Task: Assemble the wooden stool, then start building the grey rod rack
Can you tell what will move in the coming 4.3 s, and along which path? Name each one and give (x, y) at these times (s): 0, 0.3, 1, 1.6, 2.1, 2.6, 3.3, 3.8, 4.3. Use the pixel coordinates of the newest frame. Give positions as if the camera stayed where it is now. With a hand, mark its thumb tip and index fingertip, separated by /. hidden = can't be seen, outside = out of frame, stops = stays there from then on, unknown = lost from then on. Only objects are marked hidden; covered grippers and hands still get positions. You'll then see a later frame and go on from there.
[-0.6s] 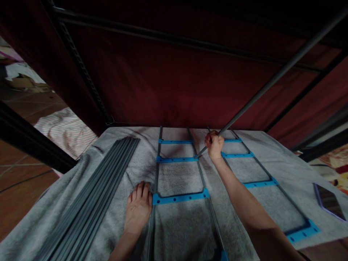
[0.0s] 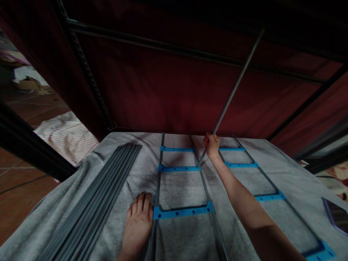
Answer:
grey ladder frame with blue crossbars: (181, 188) (181, 188) (181, 188) (182, 196) (161, 200) (116, 209) (114, 206) (117, 201) (117, 201)
grey metal rod: (227, 106) (225, 110) (220, 120) (229, 125) (221, 153) (192, 183) (199, 182) stops
left hand: (149, 208)/(150, 196) (149, 208)/(150, 196) (146, 210)/(151, 199) (162, 212)/(162, 212) unknown

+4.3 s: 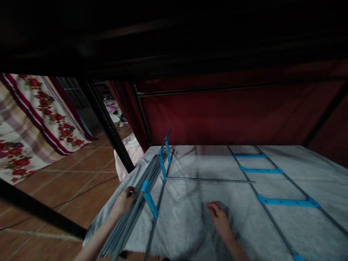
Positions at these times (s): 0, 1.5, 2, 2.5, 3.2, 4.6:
grey ladder frame with blue crossbars: (157, 181) (152, 183) (147, 189) (148, 191) (149, 190) (149, 182)
grey metal rod: hidden (242, 164) (211, 154) (210, 157) (207, 157) (204, 159)
left hand: (138, 191)/(136, 191) (173, 166)/(169, 161) (171, 164)/(170, 163) stops
right hand: (211, 210)/(207, 209) (221, 166)/(221, 167) (198, 158)/(198, 160) (199, 161)/(199, 162) (198, 160)/(199, 162) (211, 165)/(208, 162)

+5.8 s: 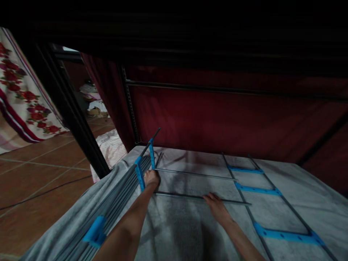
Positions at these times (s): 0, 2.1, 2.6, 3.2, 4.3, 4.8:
grey ladder frame with blue crossbars: (127, 199) (122, 185) stops
grey ladder frame with blue crossbars: (271, 210) (261, 202) (298, 209) outside (299, 244) (298, 241)
grey metal rod: (199, 197) (184, 196) stops
right hand: (210, 203)/(201, 200) outside outside unknown

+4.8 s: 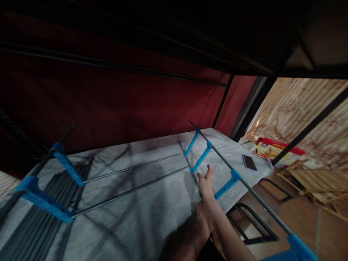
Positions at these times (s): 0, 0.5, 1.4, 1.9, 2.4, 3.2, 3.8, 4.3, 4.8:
right hand: (199, 173)/(206, 165) (194, 162)/(196, 162) (193, 160)/(194, 162) (192, 162)/(193, 163) unknown

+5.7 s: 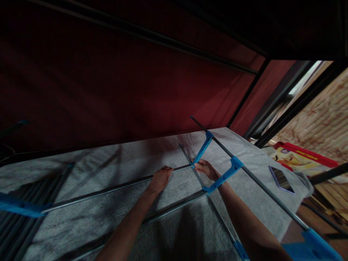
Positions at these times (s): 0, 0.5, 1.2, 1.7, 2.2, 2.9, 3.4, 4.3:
grey ladder frame with blue crossbars: (14, 210) (14, 210) (14, 210) (14, 210) (14, 210) (14, 210) outside hidden
grey ladder frame with blue crossbars: (249, 207) (244, 206) (239, 202) (235, 198) (233, 191) (238, 184) (235, 185) (272, 215)
grey metal rod: (146, 221) (146, 221) (146, 221) (131, 232) (132, 231) (146, 223) (148, 225) outside
grey metal rod: (134, 183) (133, 182) (136, 191) (136, 191) (136, 191) (136, 191) (136, 191) (160, 225)
left hand: (169, 175)/(174, 172) (168, 175)/(174, 172) (175, 185)/(176, 177) (155, 224)/(159, 212) (159, 222)/(163, 212) (170, 224)/(168, 212) outside outside
right hand: (196, 166)/(193, 165) (194, 166)/(192, 166) (208, 166)/(205, 167) (210, 198)/(206, 193) (209, 191)/(206, 189) (209, 188)/(207, 186) (208, 187)/(207, 184) (235, 211)/(232, 207)

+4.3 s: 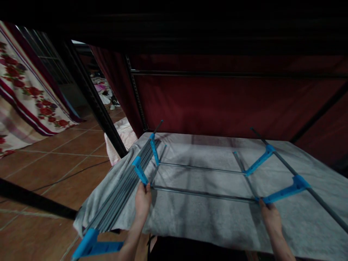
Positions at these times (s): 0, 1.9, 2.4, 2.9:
grey ladder frame with blue crossbars: (124, 199) (137, 201) (135, 201) (137, 185)
left hand: (149, 184)/(149, 184) (155, 191)/(151, 189) (164, 165)/(160, 162) (163, 163)/(162, 166)
right hand: (261, 201)/(261, 203) (265, 208)/(273, 203) unknown

